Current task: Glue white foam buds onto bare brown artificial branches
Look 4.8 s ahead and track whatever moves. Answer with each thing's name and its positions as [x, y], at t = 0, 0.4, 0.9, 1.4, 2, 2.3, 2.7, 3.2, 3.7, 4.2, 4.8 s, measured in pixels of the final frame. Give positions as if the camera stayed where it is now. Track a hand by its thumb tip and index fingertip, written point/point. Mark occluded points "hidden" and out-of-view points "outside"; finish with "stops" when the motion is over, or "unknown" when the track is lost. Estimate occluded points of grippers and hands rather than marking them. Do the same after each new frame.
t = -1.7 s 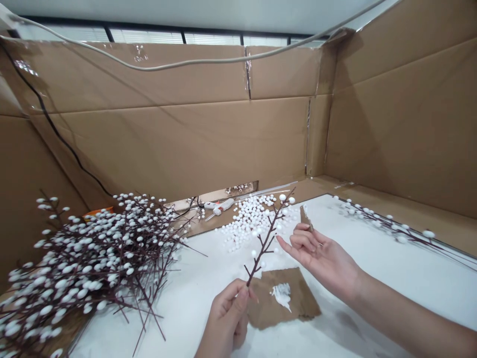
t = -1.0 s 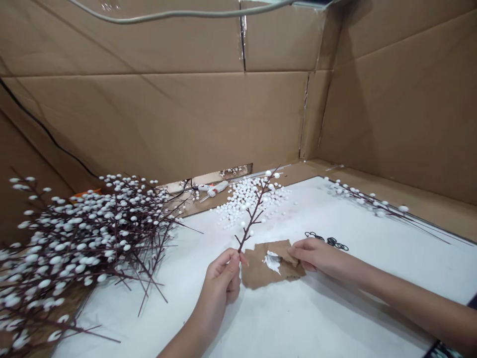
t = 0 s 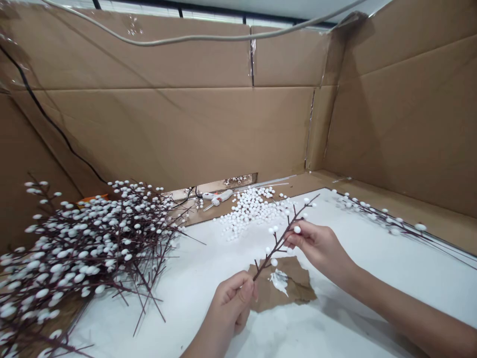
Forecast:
brown branch with white buds: [281, 240] [279, 236] [268, 231] [262, 229] [263, 229] [263, 229] [263, 229] [263, 229] [262, 229] [257, 225] [277, 234]
small cardboard glue applicator strip: [300, 284] [300, 284] [300, 284] [302, 277] [292, 256] [291, 226] [289, 231] [289, 231] [288, 232] [289, 229] [309, 209]
left hand: [253, 276]/[253, 299] [254, 274]/[250, 300] [248, 271]/[249, 297] [245, 267]/[247, 292] [246, 268]/[249, 292] [245, 268]/[248, 292] [246, 267]/[248, 291] [246, 267]/[248, 292] [245, 267]/[248, 290] [242, 265]/[247, 286] [251, 276]/[254, 296]
right hand: [285, 233]/[290, 243] [294, 218]/[300, 229] [291, 222]/[293, 231] [294, 266]/[298, 268] [291, 255]/[302, 258] [291, 229]/[298, 239] [291, 235]/[298, 244] [291, 235]/[299, 244] [291, 237]/[298, 247] [289, 233]/[298, 244] [303, 209]/[307, 221]

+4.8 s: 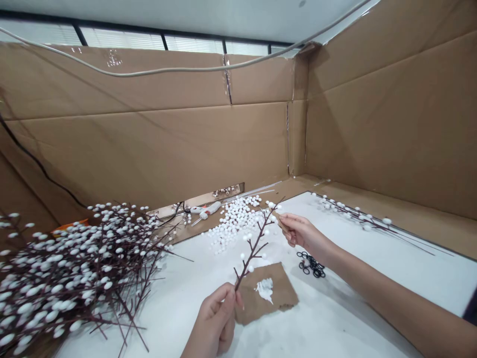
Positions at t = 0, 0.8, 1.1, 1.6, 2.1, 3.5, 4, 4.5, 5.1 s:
brown branch with white buds: [257, 243] [261, 248] [260, 248] [260, 249] [260, 248] [259, 245] [258, 244] [256, 244] [243, 238]
small cardboard glue applicator strip: [279, 217] [279, 213] [278, 213] [278, 214] [278, 213] [288, 203] [288, 201] [290, 204] [273, 265]
right hand: [277, 216]/[284, 227] [277, 218]/[282, 227] [278, 219]/[282, 228] [277, 217]/[281, 227] [277, 219]/[281, 229] [294, 206]/[290, 208] [294, 205]/[290, 207] [293, 203]/[293, 213] [276, 268]/[285, 270]

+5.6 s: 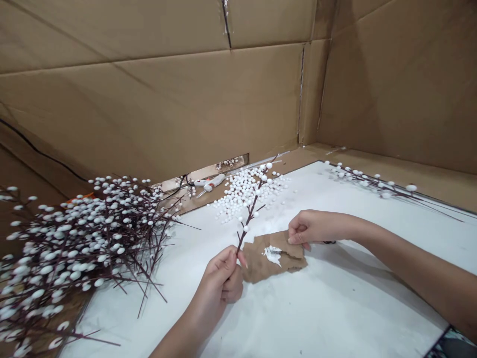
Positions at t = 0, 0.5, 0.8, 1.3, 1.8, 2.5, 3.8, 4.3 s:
brown branch with white buds: [252, 208] [237, 203] [237, 205] [238, 208] [237, 206] [239, 206] [239, 204] [232, 207]
left hand: [237, 249]/[243, 267] [235, 249]/[241, 257] [231, 250]/[237, 261] [228, 250]/[238, 258] [228, 245]/[237, 253] [228, 244]/[237, 254] [229, 245]/[237, 255] [226, 243]/[232, 262]
right hand: [290, 242]/[298, 249] [285, 217]/[292, 223] [292, 198]/[283, 192] [279, 186]/[264, 187] unknown

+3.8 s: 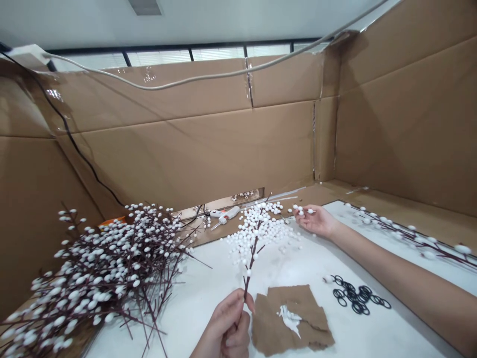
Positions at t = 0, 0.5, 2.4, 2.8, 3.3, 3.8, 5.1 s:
brown branch with white buds: [254, 249] [247, 251] [317, 302] [289, 270] [331, 316] [330, 322] [323, 318]
small handful of white foam buds: [303, 212] hidden [266, 304] [277, 256] [270, 289] [258, 320] [259, 317]
left hand: [242, 298]/[249, 311] [239, 295]/[243, 320] [266, 329]/outside [253, 320]/outside [272, 343]/outside [267, 348]/outside [261, 354]/outside

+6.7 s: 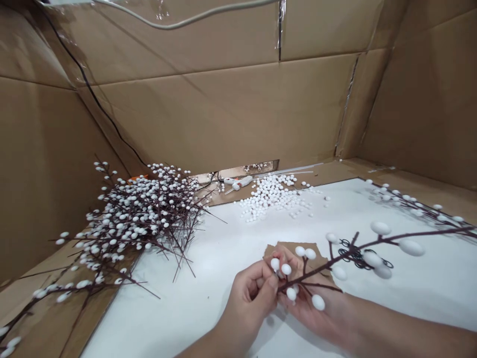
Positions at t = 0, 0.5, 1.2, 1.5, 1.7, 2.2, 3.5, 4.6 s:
brown branch with white buds: [335, 262] [335, 267] [334, 264] [336, 265] [337, 268] [340, 271] [337, 270] [315, 245]
left hand: [280, 274]/[271, 296] [279, 272]/[273, 295] [282, 274]/[277, 294] [282, 274]/[277, 295] [284, 275]/[278, 296] [283, 277]/[275, 297] [281, 276]/[280, 296] [279, 265]/[287, 287]
right hand: [283, 265]/[287, 269] [284, 266]/[285, 270] [286, 261]/[284, 264] [286, 264]/[284, 266] [288, 261]/[286, 267] [289, 263]/[286, 268] [293, 263]/[294, 269] [279, 264]/[286, 264]

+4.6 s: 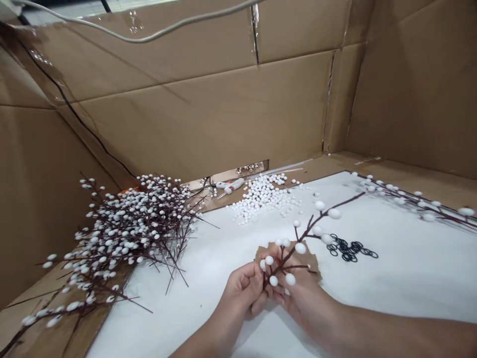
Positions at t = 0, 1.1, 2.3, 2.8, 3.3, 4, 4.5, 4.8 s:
brown branch with white buds: [297, 245] [233, 224] [276, 274] [281, 277] [285, 282] [285, 287] stops
small handful of white foam buds: [264, 265] [281, 269] [267, 242] [265, 252] [267, 256] stops
left hand: [262, 268]/[273, 289] [243, 232]/[235, 227] [267, 265]/[268, 290] [268, 268]/[271, 293] [270, 270]/[271, 296] [269, 274]/[269, 303] stops
right hand: [260, 268]/[270, 266] [270, 241]/[273, 255] [268, 235]/[268, 236] [267, 246]/[268, 253] [268, 248]/[267, 253] [267, 249]/[262, 257] [269, 245]/[262, 256] [269, 244]/[264, 262]

